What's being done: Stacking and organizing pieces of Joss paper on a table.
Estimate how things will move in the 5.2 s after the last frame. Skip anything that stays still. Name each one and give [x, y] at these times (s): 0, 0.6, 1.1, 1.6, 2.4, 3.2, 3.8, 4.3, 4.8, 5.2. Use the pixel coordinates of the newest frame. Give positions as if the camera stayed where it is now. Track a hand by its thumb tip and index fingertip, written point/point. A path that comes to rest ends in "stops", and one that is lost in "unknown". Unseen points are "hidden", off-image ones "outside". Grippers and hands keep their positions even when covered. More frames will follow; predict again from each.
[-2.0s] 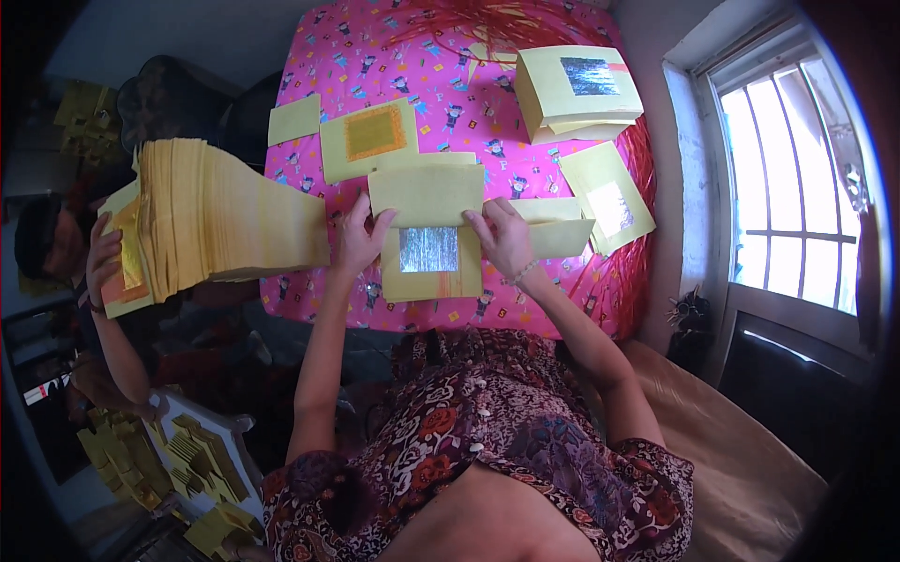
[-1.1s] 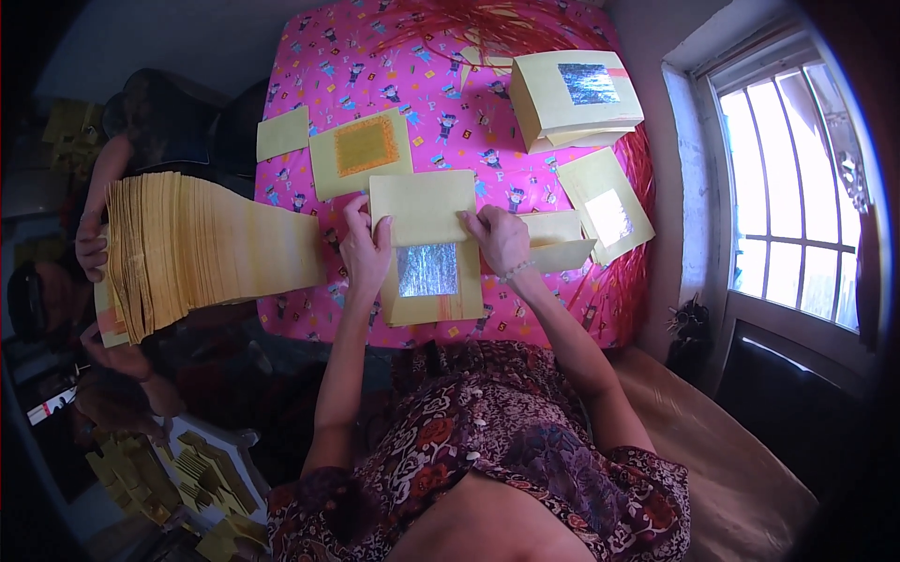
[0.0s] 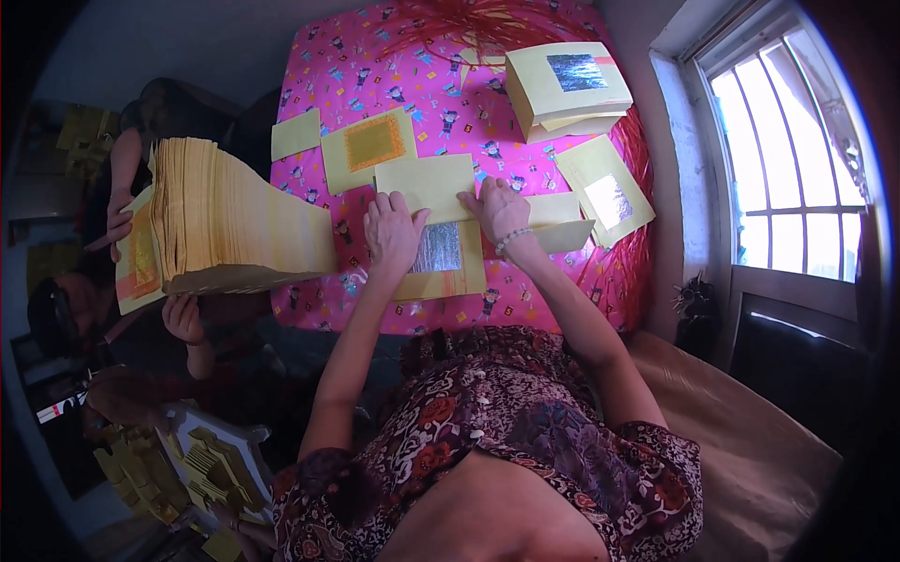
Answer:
yellow joss paper sheet with silver foil: [426, 188] [424, 186] [422, 189] [421, 186] [437, 156] [533, 211] [522, 221] stops
left hand: [425, 210]/[400, 205] [426, 219]/[406, 209] [425, 220]/[403, 206] [404, 209]/[401, 203] [396, 178]/[368, 166] [519, 265]/[522, 236] [520, 277]/[524, 245] [522, 263]/[521, 244] [516, 255]/[513, 238] [514, 252]/[511, 235]
right hand: [465, 194]/[486, 192] [444, 222]/[452, 215] [447, 221]/[456, 214] [437, 220]/[446, 201] [469, 165]/[505, 135] [561, 218]/[562, 210] [550, 222]/[558, 217] stops

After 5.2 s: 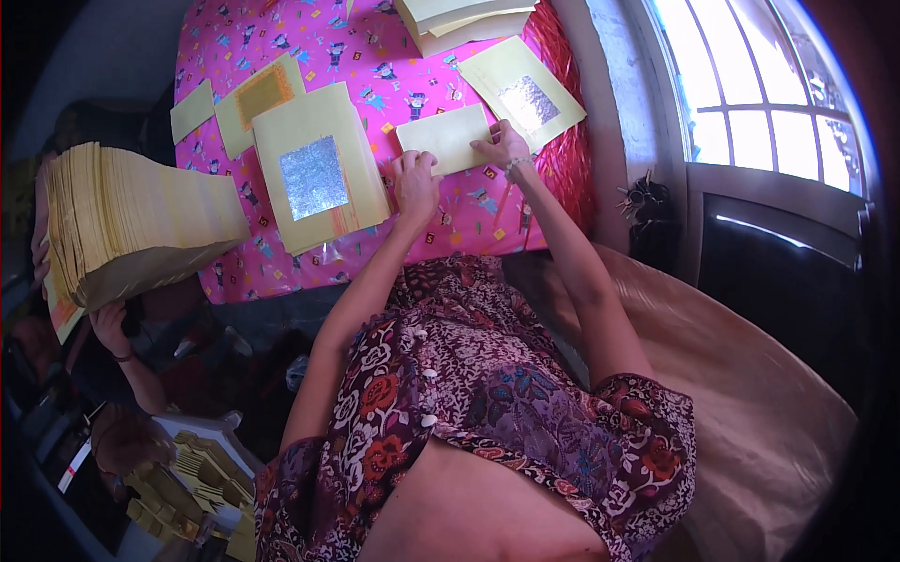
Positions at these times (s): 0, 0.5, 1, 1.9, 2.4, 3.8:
yellow joss paper sheet with silver foil: [318, 167] [318, 167] [321, 159] [329, 159] [328, 157] [332, 142]
left hand: [439, 179]/[434, 161] [446, 199]/[432, 167] [347, 236]/[328, 198] [346, 233]/[334, 199] [339, 237]/[327, 203] [290, 158]/[281, 165]
right hand: [473, 144]/[492, 133] [487, 116]/[502, 108] [380, 218]/[377, 190] [379, 205]/[385, 195] [376, 202]/[388, 191] [364, 136]/[389, 143]

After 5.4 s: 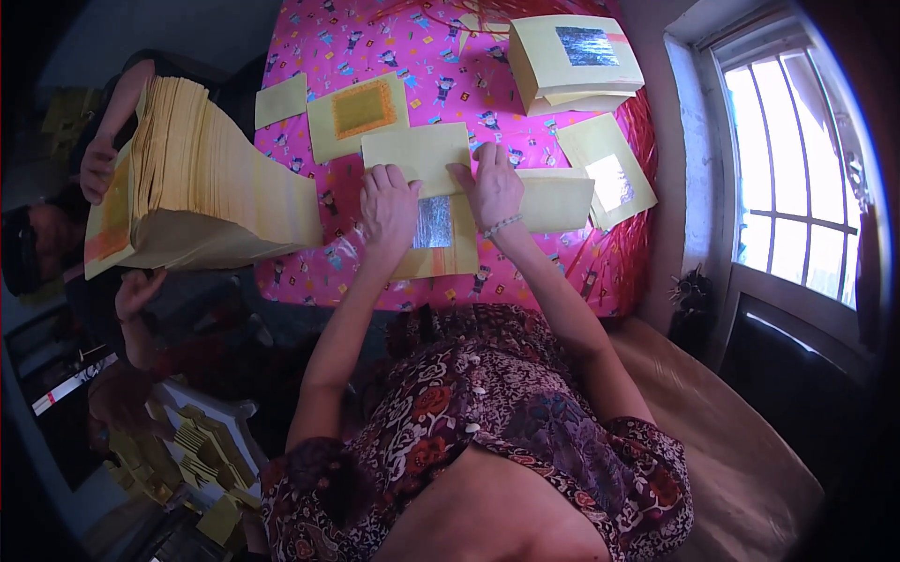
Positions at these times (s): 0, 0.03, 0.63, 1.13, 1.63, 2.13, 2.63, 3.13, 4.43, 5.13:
yellow joss paper sheet with silver foil: [418, 159] [419, 158] [422, 160] [419, 160] [414, 156] [409, 143] [462, 129] [566, 152] [512, 185] [514, 183]
left hand: [418, 183]/[393, 173] [418, 183]/[394, 172] [416, 193]/[392, 165] [407, 189]/[390, 165] [387, 184]/[377, 166] [387, 178]/[395, 163] [426, 158]/[442, 147] [518, 253]/[531, 224] [513, 242]/[517, 217] [500, 205]/[492, 185]
right hand: [456, 164]/[476, 164] [456, 163]/[476, 160] [436, 197]/[450, 193] [436, 190]/[453, 188] [424, 187]/[445, 168] [418, 178]/[431, 170] [502, 134]/[494, 144] [593, 181]/[590, 174] [546, 193]/[551, 185] [535, 195]/[545, 183]

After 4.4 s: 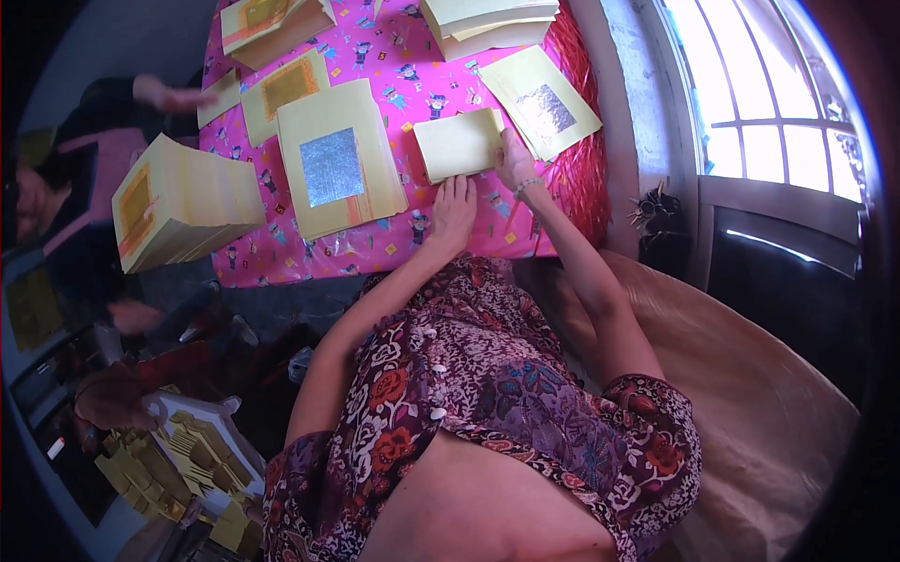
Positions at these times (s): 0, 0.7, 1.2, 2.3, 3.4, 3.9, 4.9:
left hand: [468, 204]/[469, 177] [449, 167]/[438, 147] [432, 153]/[421, 153] [424, 151]/[419, 151] [391, 203]/[387, 180] [356, 230]/[346, 186] [348, 235]/[308, 185]
right hand: [499, 149]/[503, 140] [488, 153]/[499, 141] [480, 147]/[490, 149] [475, 145]/[489, 150] [446, 111]/[450, 94] [391, 222]/[383, 186] [372, 100]/[382, 79]

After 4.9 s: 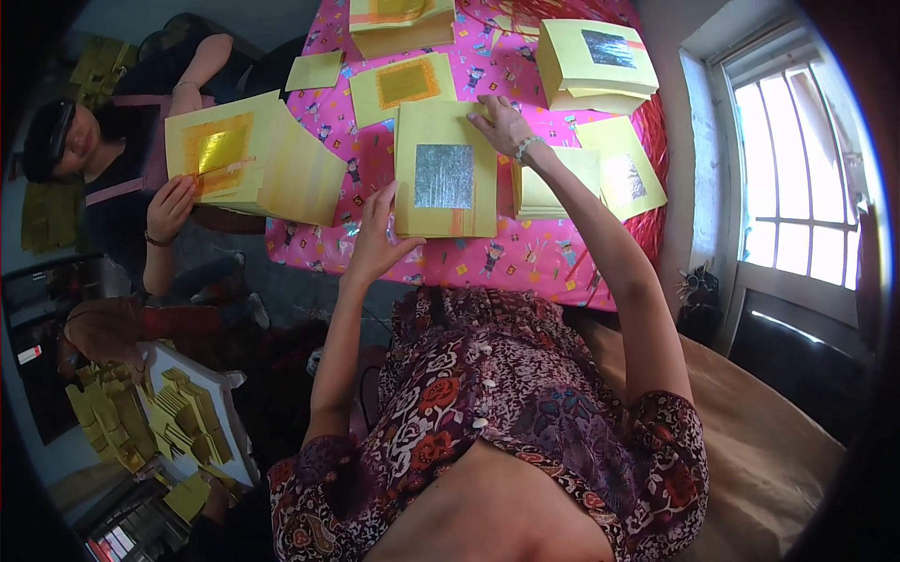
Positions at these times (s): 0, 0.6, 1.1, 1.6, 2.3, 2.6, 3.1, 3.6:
yellow joss paper sheet with silver foil: [444, 169] [445, 168] [442, 167] [442, 163] [441, 162] [441, 162] [439, 160] [431, 141]
left hand: [423, 240]/[396, 182] [419, 239]/[407, 192] [415, 235]/[414, 204] [407, 218]/[407, 204] [409, 208]/[406, 207] [409, 208]/[406, 207] [400, 203]/[401, 184] [401, 160]/[393, 150]
right hand: [471, 115]/[482, 98] [466, 112]/[476, 83] [458, 236]/[459, 201] [451, 207]/[467, 200] [454, 202]/[469, 202] [454, 200]/[470, 203] [453, 199]/[470, 202] [470, 168]/[486, 159]

